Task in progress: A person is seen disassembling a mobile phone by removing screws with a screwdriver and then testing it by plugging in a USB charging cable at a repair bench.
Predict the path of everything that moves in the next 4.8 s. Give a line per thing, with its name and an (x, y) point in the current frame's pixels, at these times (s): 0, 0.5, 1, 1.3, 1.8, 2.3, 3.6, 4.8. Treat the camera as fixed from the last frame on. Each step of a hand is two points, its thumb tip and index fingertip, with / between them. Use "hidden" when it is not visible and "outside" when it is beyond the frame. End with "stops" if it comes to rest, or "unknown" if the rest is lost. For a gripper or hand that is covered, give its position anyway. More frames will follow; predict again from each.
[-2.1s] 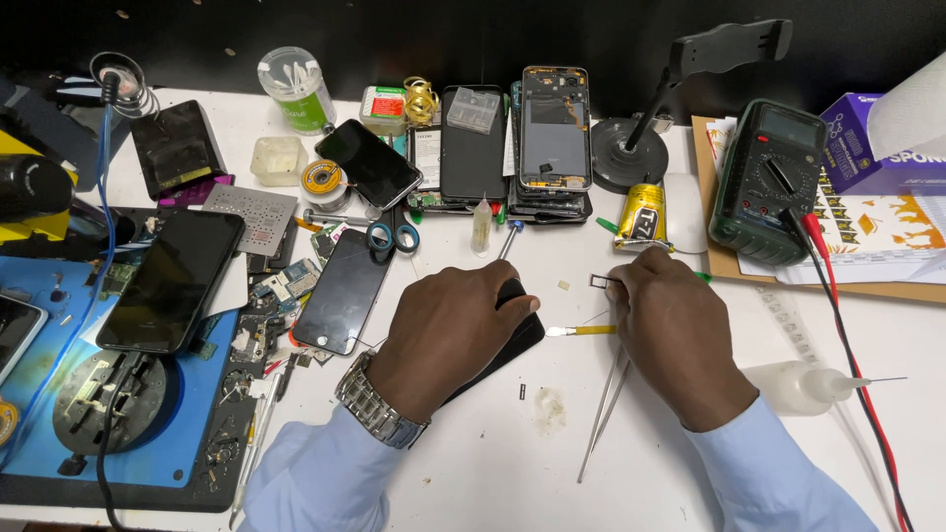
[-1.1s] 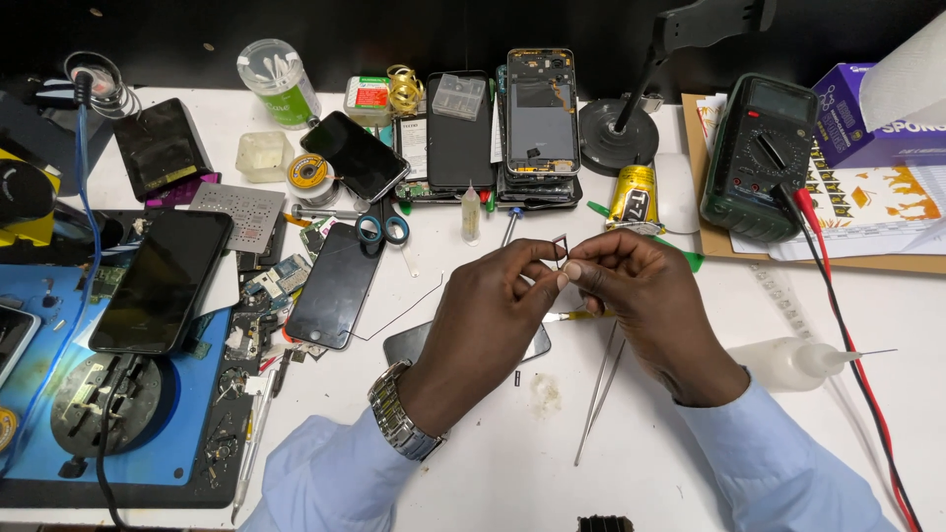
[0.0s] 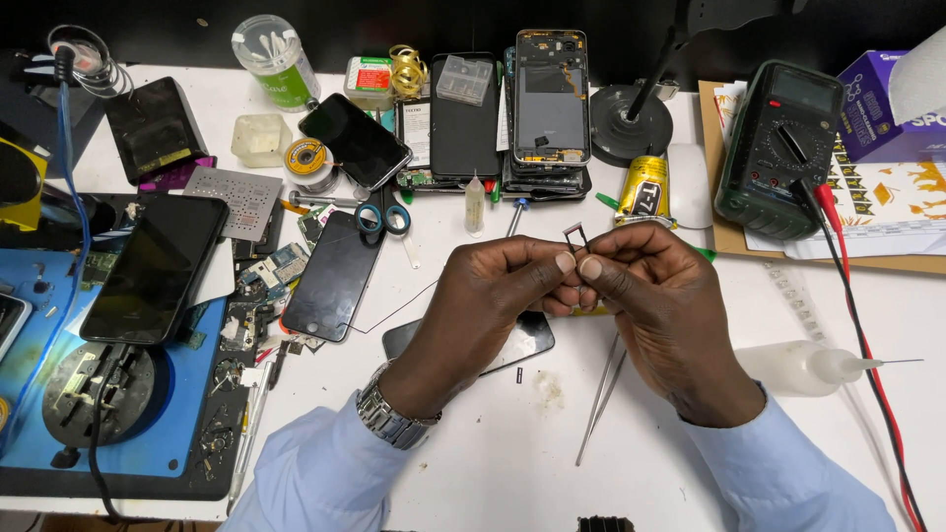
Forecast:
black smartphone with silver frame: (469, 338) (469, 338) (469, 338) (469, 338) (469, 338) (469, 338) (495, 326) (478, 307)
small black SIM tray: (576, 242) (560, 244) (580, 254) (576, 251) (570, 245) (578, 252) (580, 253) (539, 281)
tiny green SIM card: hidden hidden hidden hidden (600, 236) (581, 256) (577, 258) (539, 284)
left hand: (573, 260)/(585, 257) (561, 258)/(557, 245) (574, 279)/(582, 236) (562, 280)/(570, 217) (560, 279)/(566, 212) (560, 280)/(588, 221) (536, 339)/(497, 297) (514, 305)/(520, 299)
right hand: (585, 263)/(596, 247) (590, 253)/(598, 236) (590, 281)/(589, 275) (580, 291)/(585, 271) (603, 248)/(613, 223) (584, 266)/(597, 243) (580, 266)/(585, 231) (558, 288)/(550, 259)

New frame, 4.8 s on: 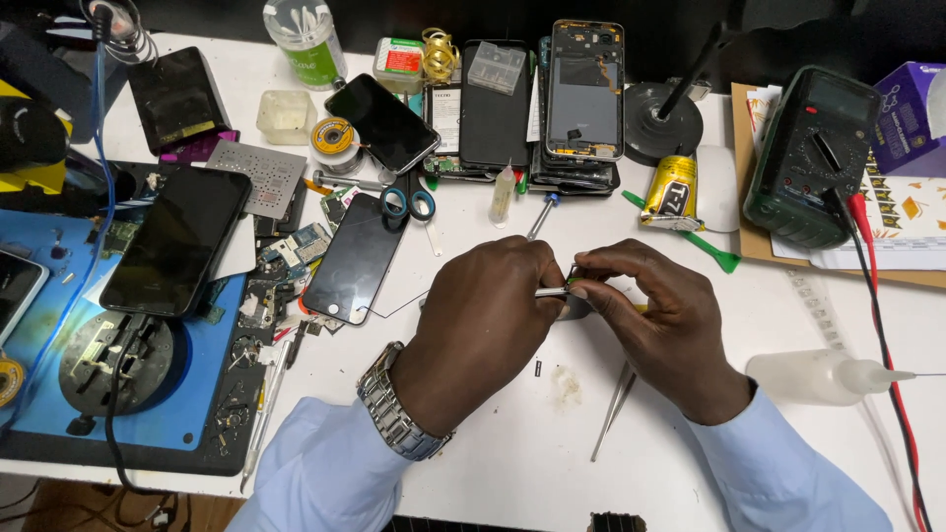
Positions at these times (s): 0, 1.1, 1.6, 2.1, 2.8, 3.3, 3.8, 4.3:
black smartphone with silver frame: (510, 297) (524, 296) (609, 257) (590, 262) (565, 269) stops
left hand: (543, 298)/(549, 292) (558, 290)/(556, 278) (608, 252)/(585, 230) (566, 214)/(552, 184) (561, 208)/(552, 161) (551, 201)/(549, 171) stops
right hand: (589, 283)/(584, 253) (587, 280)/(573, 280) (643, 274)/(647, 256) (588, 310)/(610, 250) (582, 296)/(625, 257) (578, 297)/(620, 258) stops

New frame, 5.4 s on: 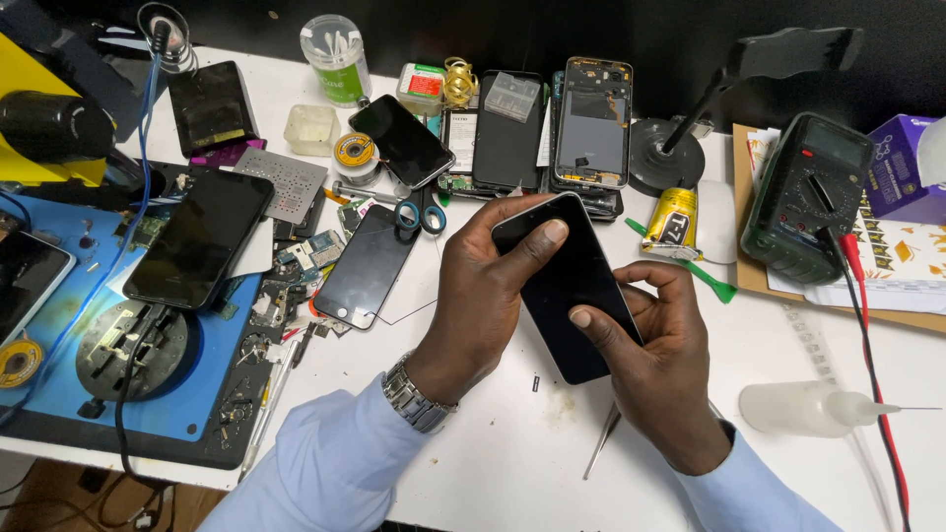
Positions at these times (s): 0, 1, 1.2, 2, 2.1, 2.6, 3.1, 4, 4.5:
black smartphone with silver frame: (566, 287) (595, 315) (581, 378) (441, 456) (424, 466) (420, 421) (449, 451) outside (420, 527)
left hand: (560, 226)/(557, 197) (614, 276)/(617, 217) (611, 359)/(601, 291) outside outside (2, 505)/outside outside outside/(264, 530) outside
right hand: (579, 314)/(620, 280) (579, 334)/(562, 324) (573, 396)/(548, 361) (437, 468)/(393, 420) (441, 476)/(376, 437) (425, 426)/(390, 408) (446, 410)/(410, 424) outside/(399, 481) outside/(431, 428)

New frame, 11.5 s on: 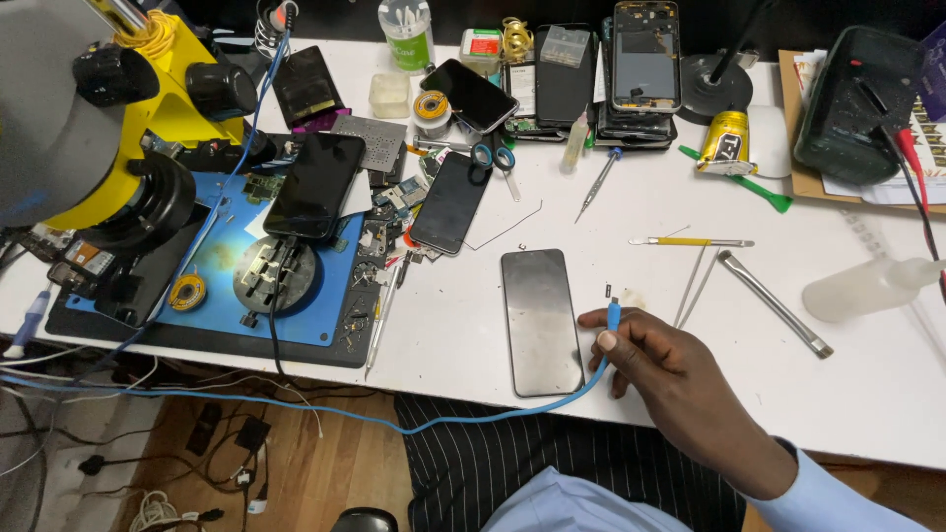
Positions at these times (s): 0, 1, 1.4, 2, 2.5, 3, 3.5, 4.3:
black smartphone with silver frame: (541, 322) (551, 337) (489, 178) (495, 184) (473, 153) (468, 147) (476, 152) (533, 251)
blue USB charging cable: (399, 429) (375, 472) (360, 456) (390, 377) (372, 391) (365, 394) (350, 401) (366, 420)
right hand: (601, 337)/(584, 355) (616, 343)/(611, 376) (611, 216)/(573, 241) (591, 214)/(569, 255) (569, 231)/(559, 271) (560, 235)/(571, 280) (552, 237)/(561, 276) (553, 234)/(558, 246)

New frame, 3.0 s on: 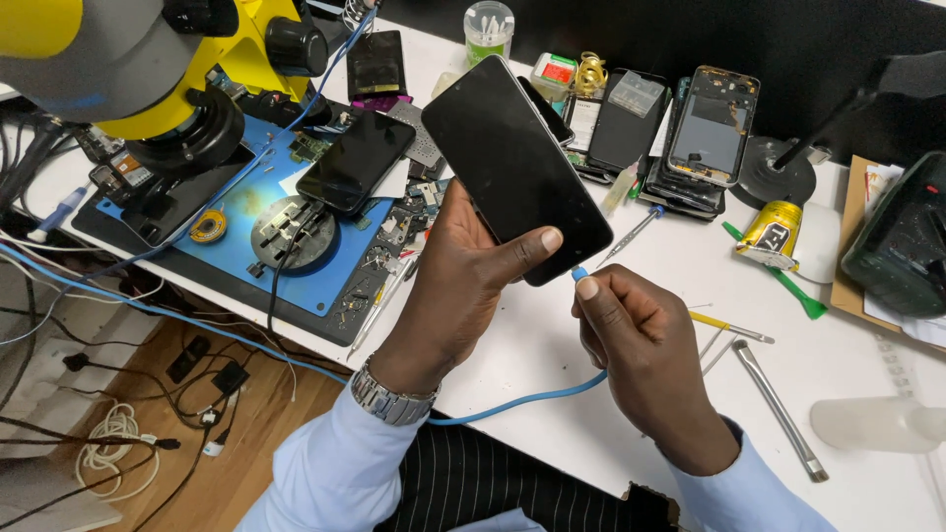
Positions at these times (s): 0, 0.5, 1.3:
black smartphone with silver frame: (516, 170) (523, 176) (551, 287)
blue USB charging cable: (346, 381) (329, 384) (339, 406)
left hand: (557, 231)/(521, 161) (554, 241)/(538, 184) (544, 239)/(557, 263)
right hand: (582, 281)/(581, 328) (574, 280)/(572, 322) (576, 277)/(577, 290)

